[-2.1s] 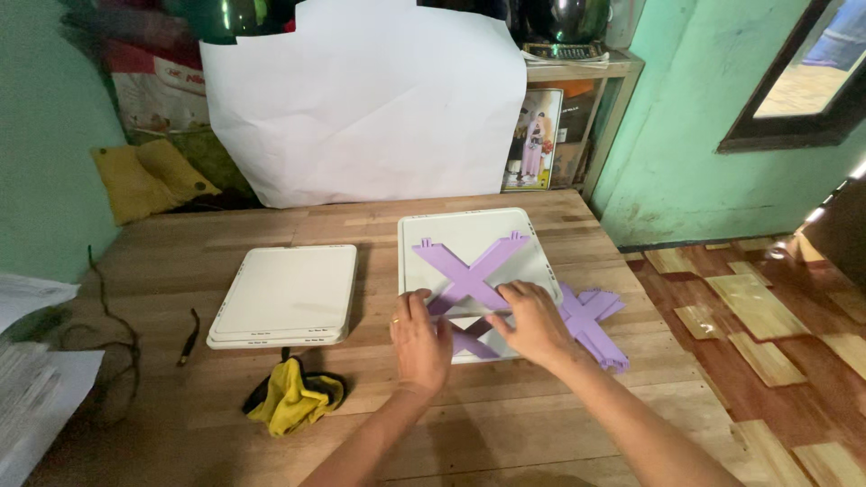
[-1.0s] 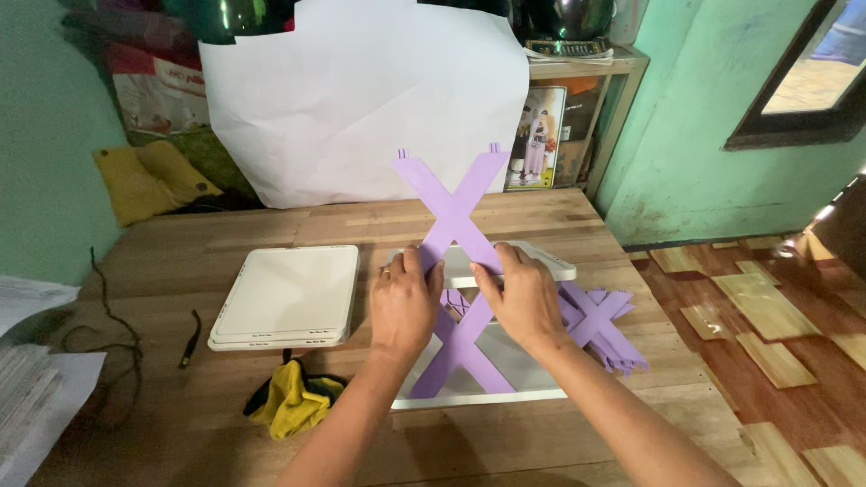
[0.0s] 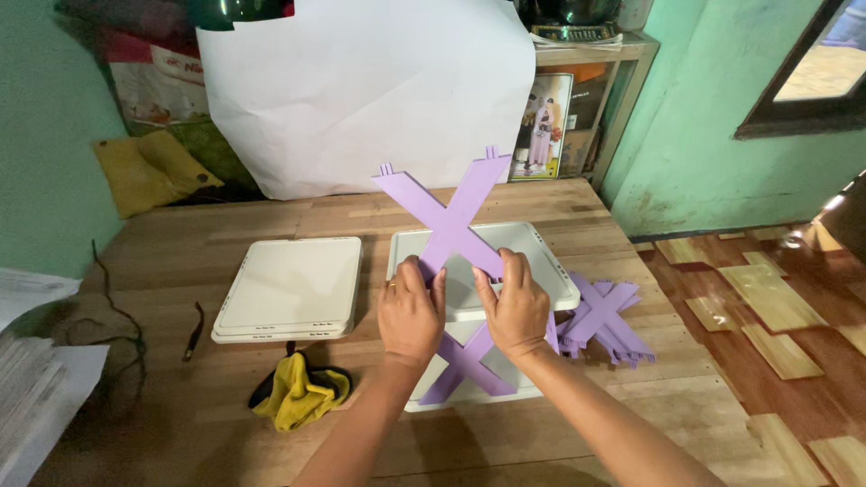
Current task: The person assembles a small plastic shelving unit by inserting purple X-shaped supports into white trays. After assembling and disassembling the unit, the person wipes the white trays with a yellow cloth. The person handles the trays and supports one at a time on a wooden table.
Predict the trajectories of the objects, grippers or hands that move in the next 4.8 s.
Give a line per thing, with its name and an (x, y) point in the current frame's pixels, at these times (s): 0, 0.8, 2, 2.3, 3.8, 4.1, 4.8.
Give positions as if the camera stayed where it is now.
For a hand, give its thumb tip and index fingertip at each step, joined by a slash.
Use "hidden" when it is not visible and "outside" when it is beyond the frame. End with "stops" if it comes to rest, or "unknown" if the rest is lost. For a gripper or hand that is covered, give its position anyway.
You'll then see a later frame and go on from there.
purple X-shaped support: (451, 229) (454, 260) (604, 312) stops
white plastic tray: (480, 365) (468, 371) (507, 359) (507, 359) (475, 375) (480, 383) (467, 387)
purple X-shaped support: (464, 361) (449, 366) (474, 358) (474, 358) (468, 328) (468, 333) (458, 336)
purple X-shaped support: (551, 331) hidden hidden hidden (554, 303) (556, 313) (555, 322)
left hand: (443, 272)/(416, 263) (442, 303)/(420, 286) (483, 308)/(466, 281) (480, 309)/(466, 282) (422, 259)/(439, 274) (419, 262)/(435, 277) (406, 258)/(424, 272)
right hand: (477, 271)/(501, 253) (470, 305)/(489, 302) (623, 335)/(641, 328) (603, 331)/(630, 317) (509, 248)/(488, 266) (506, 253)/(491, 270) (502, 255)/(481, 268)

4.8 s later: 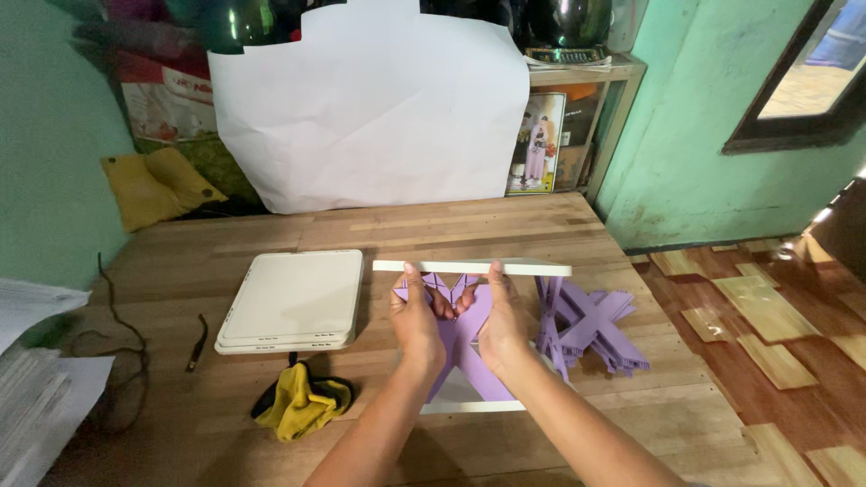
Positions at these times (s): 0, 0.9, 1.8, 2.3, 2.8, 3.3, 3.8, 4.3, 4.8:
white plastic tray: (467, 386) (471, 377) (469, 372) (469, 363) (483, 367) (476, 384) (461, 386) (457, 385) (457, 380)
purple X-shaped support: (457, 338) (429, 332) (396, 335) (403, 350) (400, 323) (395, 329) (390, 325) (389, 316) (386, 310)
purple X-shaped support: (549, 325) (542, 344) (525, 340) (491, 329) (485, 327) (479, 337) (473, 341) (460, 345) (450, 339)
purple X-shaped support: (452, 292) (465, 316) (500, 303) (547, 298) hidden hidden hidden (536, 304) (529, 339)
left hand: (407, 266)/(425, 280) (395, 250)/(405, 272) (367, 262)/(375, 272) (384, 267)/(388, 271) (422, 264)/(453, 271) (433, 267)/(445, 281) (423, 265)/(438, 280) (417, 261)/(431, 280) (412, 250)/(423, 272)
right hand: (498, 262)/(478, 275) (568, 299)/(554, 305) (533, 274)/(530, 267) (503, 272)/(510, 280) (529, 253)/(503, 273) (526, 259)/(507, 278) (521, 260)/(499, 282) (514, 265)/(486, 282) (566, 300)/(553, 308)

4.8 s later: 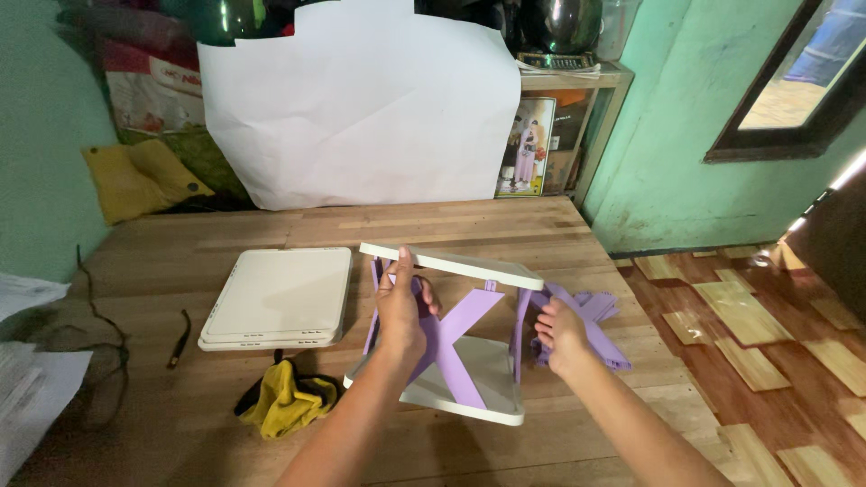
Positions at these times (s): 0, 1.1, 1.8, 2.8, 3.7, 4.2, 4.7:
white plastic tray: (453, 265) (476, 261) (467, 269) (452, 243) (274, 286) (278, 293) (269, 302)
white plastic tray: (447, 379) (465, 366) (475, 368) (471, 385) (458, 374) (452, 370) (449, 374)
purple X-shaped support: (376, 308) (458, 299) (458, 310) (457, 308) (445, 289) (440, 287) (474, 296)
purple X-shaped support: (440, 338) (391, 331) (381, 317) (377, 311) (374, 341) (372, 339) (388, 297)
purple X-shaped support: (518, 338) (515, 325) (491, 329) (499, 351) (497, 355) (495, 352) (472, 328)
left hand: (403, 249)/(414, 271) (357, 263)/(363, 276) (436, 258)/(444, 269) (423, 257)/(436, 260) (245, 313)/(249, 315) (236, 335)/(232, 352) (364, 298)/(361, 304)
right hand: (555, 300)/(542, 308) (533, 290)/(527, 291) (539, 271)/(510, 282) (559, 266)/(516, 286) (544, 276)/(515, 289) (543, 275)/(514, 287) (542, 277)/(510, 280)

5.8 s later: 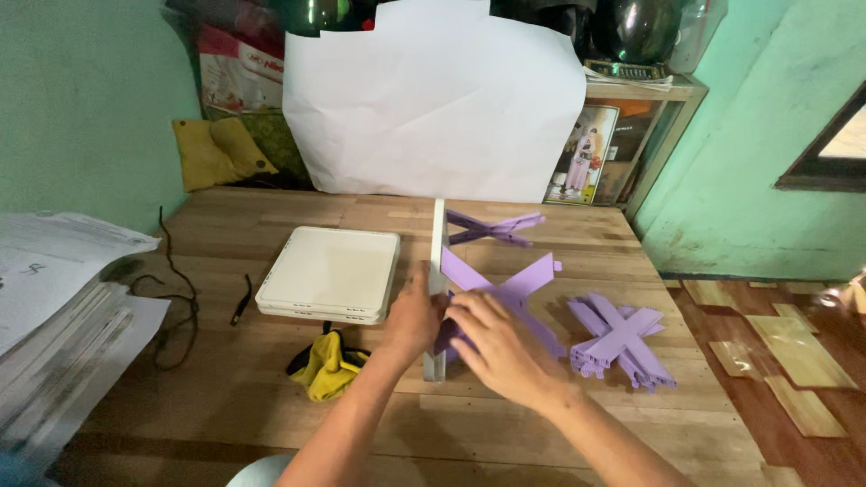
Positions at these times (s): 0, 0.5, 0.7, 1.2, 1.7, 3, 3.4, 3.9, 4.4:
white plastic tray: (437, 287) (445, 316) (447, 320) (455, 318) (482, 309) (464, 287) (459, 294) stops
purple X-shaped support: (490, 230) (510, 275) (511, 277) (525, 277) (560, 273) (526, 237) (515, 242) stops
purple X-shaped support: (503, 298) (509, 323) (510, 324) (525, 326) (545, 348) (576, 336) (680, 328) (658, 329) (649, 321)
purple X-shaped support: (460, 348) (471, 394) (470, 395) (474, 393) (512, 375) (495, 330) stops
left hand: (440, 300)/(416, 261) (454, 298)/(447, 285) (459, 297)/(453, 289) (463, 302)/(460, 292) (491, 317)/(487, 298) (468, 302)/(461, 280) (461, 298)/(454, 278) stops
right hand: (447, 342)/(447, 309) (423, 371)/(450, 315) (427, 372)/(456, 328) (431, 379)/(468, 342) (525, 263)/(522, 267) (570, 289)/(571, 281) (612, 317)/(615, 290) (618, 310)/(603, 299) (622, 311)/(609, 285)

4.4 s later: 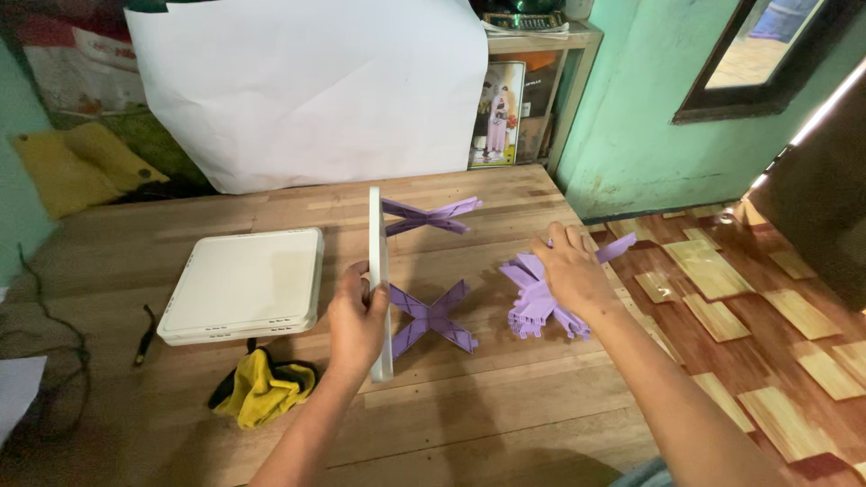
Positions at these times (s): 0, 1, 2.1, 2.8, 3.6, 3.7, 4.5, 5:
white plastic tray: (379, 281) (376, 281) (409, 280) (401, 299) (401, 295) (401, 297) (414, 288) (429, 285)
purple X-shaped support: (429, 218) (423, 217) (465, 230) (473, 277) (474, 281) (475, 282) (478, 298) (492, 316)
purple X-shaped support: (575, 275) (558, 283) (566, 296) stops
purple X-shaped support: (432, 317) (425, 320) (445, 264) hidden hidden hidden hidden hidden
left hand: (383, 287)/(370, 267) (381, 286)/(369, 269) (408, 297)/(405, 289) (416, 316)/(396, 299) (401, 327)/(387, 310) (400, 325)/(387, 309) (408, 334)/(396, 311) (442, 345)/(415, 308)
right hand: (550, 268)/(535, 245) (547, 305)/(516, 273) (422, 333)/(422, 299) (415, 302)/(423, 276) (389, 332)/(413, 288) (387, 333)/(415, 292) (427, 254)/(445, 244) (484, 213)/(446, 263)

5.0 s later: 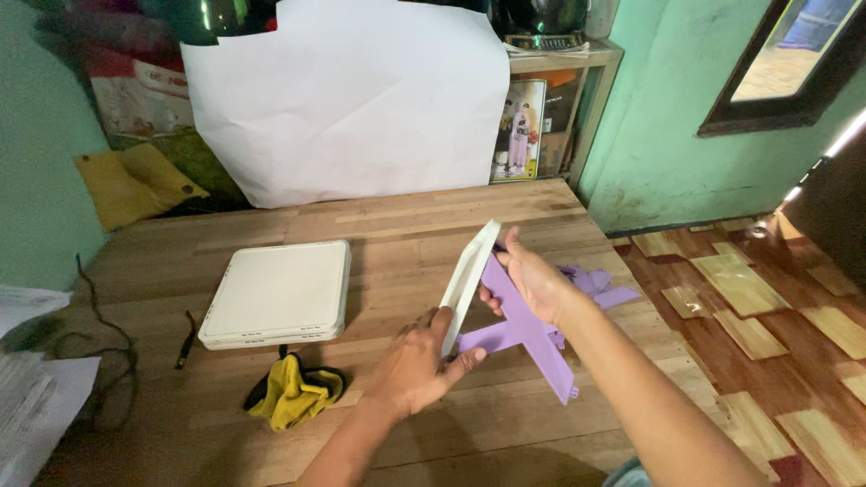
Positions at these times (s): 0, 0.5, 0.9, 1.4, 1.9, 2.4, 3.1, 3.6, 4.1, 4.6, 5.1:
white plastic tray: (461, 294) (439, 303) (435, 301) (433, 286) (433, 277) (424, 277) (427, 280) (431, 279) (441, 271) (451, 267) (425, 276)
purple X-shaped support: (522, 326) (502, 351) (500, 347) (499, 347) (494, 351) (545, 307) (602, 274) (598, 295) (594, 305) stops
purple X-shaped support: hidden (518, 275) (517, 264) (516, 252) (506, 239) (505, 245) (492, 243) (499, 246) (512, 224) (489, 230) (472, 242)
left hand: (474, 351)/(448, 315) (456, 329)/(439, 314) (452, 332)/(438, 312) (443, 332)/(437, 303) (431, 316)/(424, 291) (436, 314)/(427, 285) (429, 304)/(416, 286) (429, 308)/(422, 290) (437, 304)/(426, 283) (440, 300)/(415, 275) (420, 310)/(406, 283)
right hand: (515, 225)/(478, 273) (481, 248)/(448, 295) (482, 243)/(447, 290) (483, 243)/(473, 313) (459, 323)/(461, 298) (503, 310)/(490, 280) (581, 304)/(554, 291) (586, 314)/(561, 298) (575, 233)/(547, 247) (531, 256)/(508, 233) (511, 265)/(493, 246)

